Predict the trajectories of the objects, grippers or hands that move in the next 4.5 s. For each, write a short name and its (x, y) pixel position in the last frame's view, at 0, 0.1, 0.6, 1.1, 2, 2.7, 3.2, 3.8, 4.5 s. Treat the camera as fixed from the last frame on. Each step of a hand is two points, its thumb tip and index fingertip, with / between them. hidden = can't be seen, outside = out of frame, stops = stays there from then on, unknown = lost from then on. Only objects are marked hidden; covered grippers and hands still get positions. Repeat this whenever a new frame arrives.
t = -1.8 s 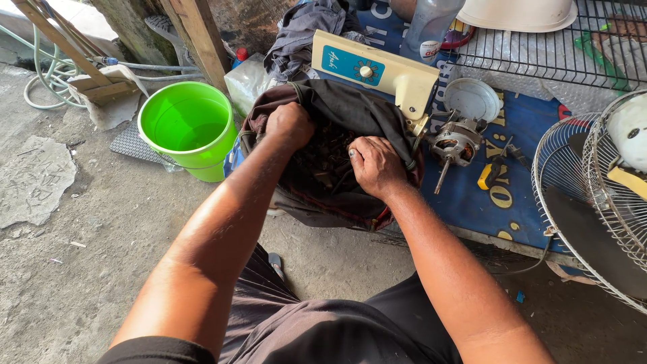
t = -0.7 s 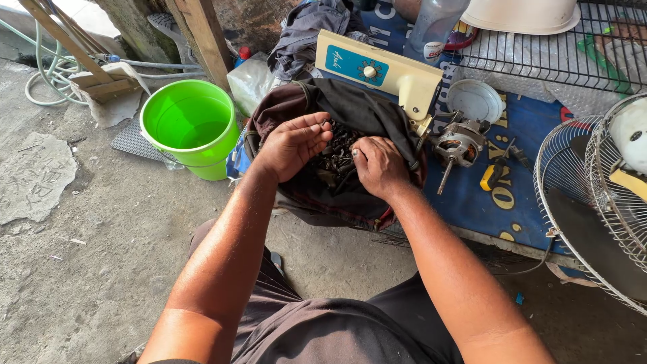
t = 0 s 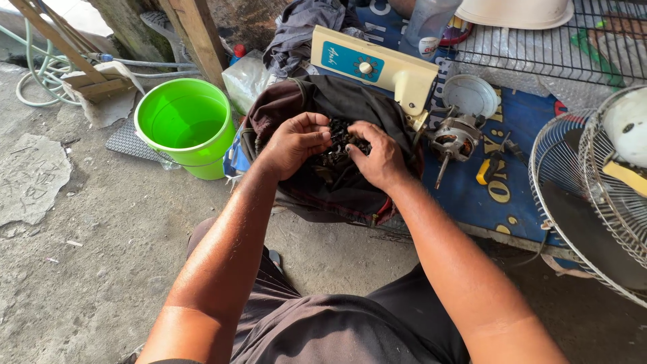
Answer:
left hand: (326, 133)/(326, 123) (329, 138)/(329, 128) (355, 158)/(359, 143) (430, 107)/(423, 97) (439, 102)/(445, 96) (440, 97)/(439, 100) (437, 96)/(434, 100) (435, 94)/(430, 102) (431, 104)/(427, 107)
right hand: (348, 148)/(351, 128) (351, 146)/(351, 125) (365, 156)/(367, 147) (388, 175)/(390, 168) (461, 115)/(464, 110) (446, 104)/(454, 88) (438, 102)/(439, 94) (440, 102)/(441, 96) (438, 122)/(441, 116)

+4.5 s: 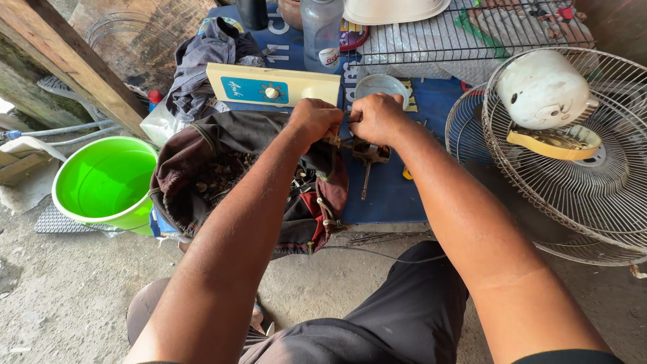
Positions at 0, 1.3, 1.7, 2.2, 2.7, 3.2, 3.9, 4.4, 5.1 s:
left hand: (341, 116)/(339, 118) (339, 124)/(335, 120) (339, 125)/(335, 119) (341, 125)/(339, 118) (349, 125)/(336, 123) (324, 127)/(336, 127) (333, 129)/(341, 129) (339, 128)/(348, 124) (352, 127)/(348, 124)
right hand: (351, 130)/(354, 125) (354, 150)/(350, 143) (355, 147)/(349, 142) (355, 138)/(356, 138) (364, 135)/(369, 130) (359, 140)/(357, 140) (358, 143)/(352, 138) stops

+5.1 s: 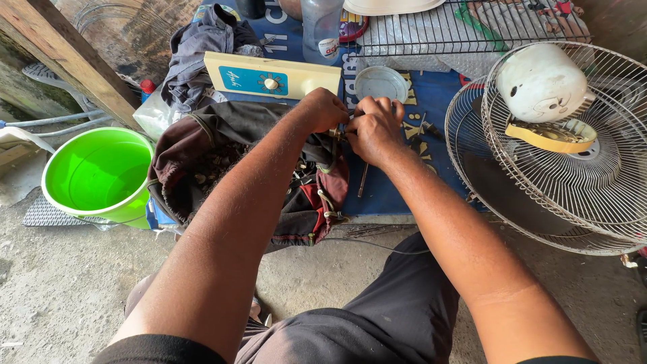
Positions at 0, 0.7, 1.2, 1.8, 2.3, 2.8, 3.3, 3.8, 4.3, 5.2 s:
left hand: (348, 120)/(344, 118) (346, 122)/(345, 119) (341, 126)/(343, 110) (343, 143)/(344, 125) stops
right hand: (352, 138)/(349, 133) (352, 138)/(349, 134) (351, 137)/(349, 133) (354, 138)/(349, 134) (349, 137)/(351, 135) (352, 140)/(349, 136) (352, 141)/(349, 138) (351, 141)/(349, 138) (350, 143)/(351, 139) (406, 155)/(409, 146)

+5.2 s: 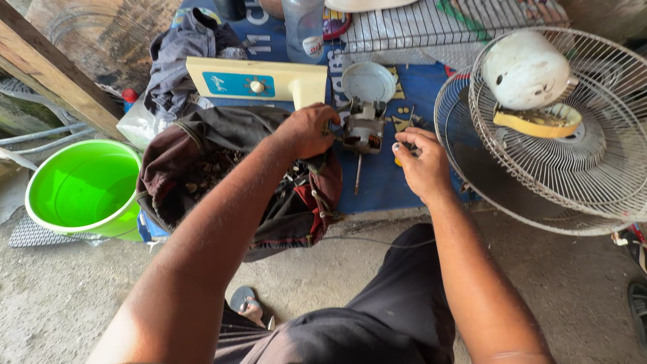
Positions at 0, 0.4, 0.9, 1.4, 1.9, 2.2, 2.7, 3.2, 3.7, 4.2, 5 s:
metal fan motor with shaft: (362, 131) (362, 131) (363, 123) (367, 116) (360, 117) (362, 124) (371, 130) (370, 137) stops
dark cloth bag of hardware: (238, 179) (238, 179) (238, 179) (236, 177) (230, 180) (231, 177) (224, 180) stops
left hand: (330, 139)/(336, 120) (332, 127)/(337, 110) (329, 146)/(332, 124) (348, 156)/(346, 155) (342, 148)/(344, 148) (328, 155)/(328, 147) (320, 141)/(315, 133) (364, 120)/(360, 113) (342, 118)/(336, 99) (342, 118)/(340, 108) (340, 133)/(339, 116)
right hand: (397, 146)/(399, 137) (382, 172)/(390, 169) (360, 160)/(360, 168) (380, 130)/(372, 144) (375, 127)/(370, 143) (356, 167)/(359, 177) (367, 179)/(382, 189) (371, 129)/(368, 118) (373, 159)/(372, 157) (356, 188)/(356, 186) (371, 173)/(374, 171)

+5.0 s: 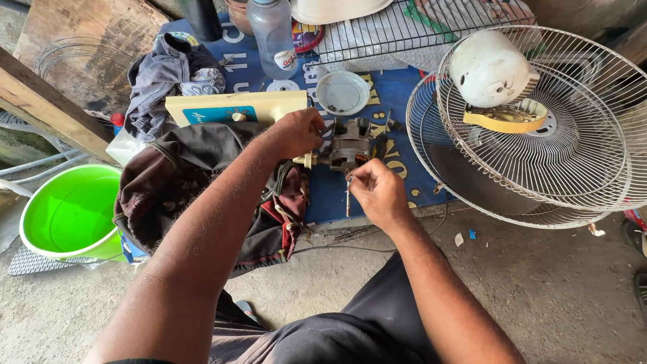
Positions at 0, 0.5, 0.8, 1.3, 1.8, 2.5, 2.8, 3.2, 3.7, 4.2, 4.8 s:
left hand: (320, 144)/(318, 128) (321, 149)/(321, 126) (321, 149)/(322, 129) (320, 151)/(322, 130) (320, 152)/(320, 136) (318, 162)/(323, 153) (314, 168)/(321, 154) (318, 168)/(321, 152) stops
right hand: (350, 181)/(353, 178) (339, 169)/(339, 160) (333, 162)/(331, 156) (326, 162)/(324, 157) (325, 162)/(325, 156) (331, 170)/(323, 167) (339, 160)/(337, 153) (328, 171)/(331, 162) (325, 166)/(329, 163) (332, 163)/(333, 160) (331, 163)/(331, 159)

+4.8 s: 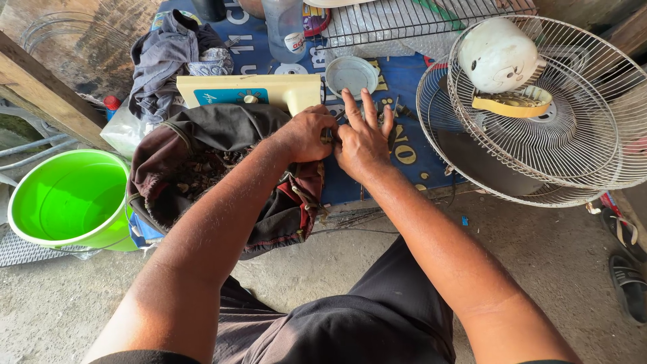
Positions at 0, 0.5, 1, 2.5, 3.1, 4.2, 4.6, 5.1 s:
yellow and black screwdriver: hidden hidden hidden (390, 136) (400, 165) (391, 165) (388, 164) (414, 171)
right hand: (343, 145)/(344, 141) (340, 144)/(344, 145) (341, 143)/(344, 144) (385, 154)/(383, 139) (395, 182)/(393, 171) (353, 198)/(373, 175) (353, 199)/(371, 179) (440, 181)/(432, 169)

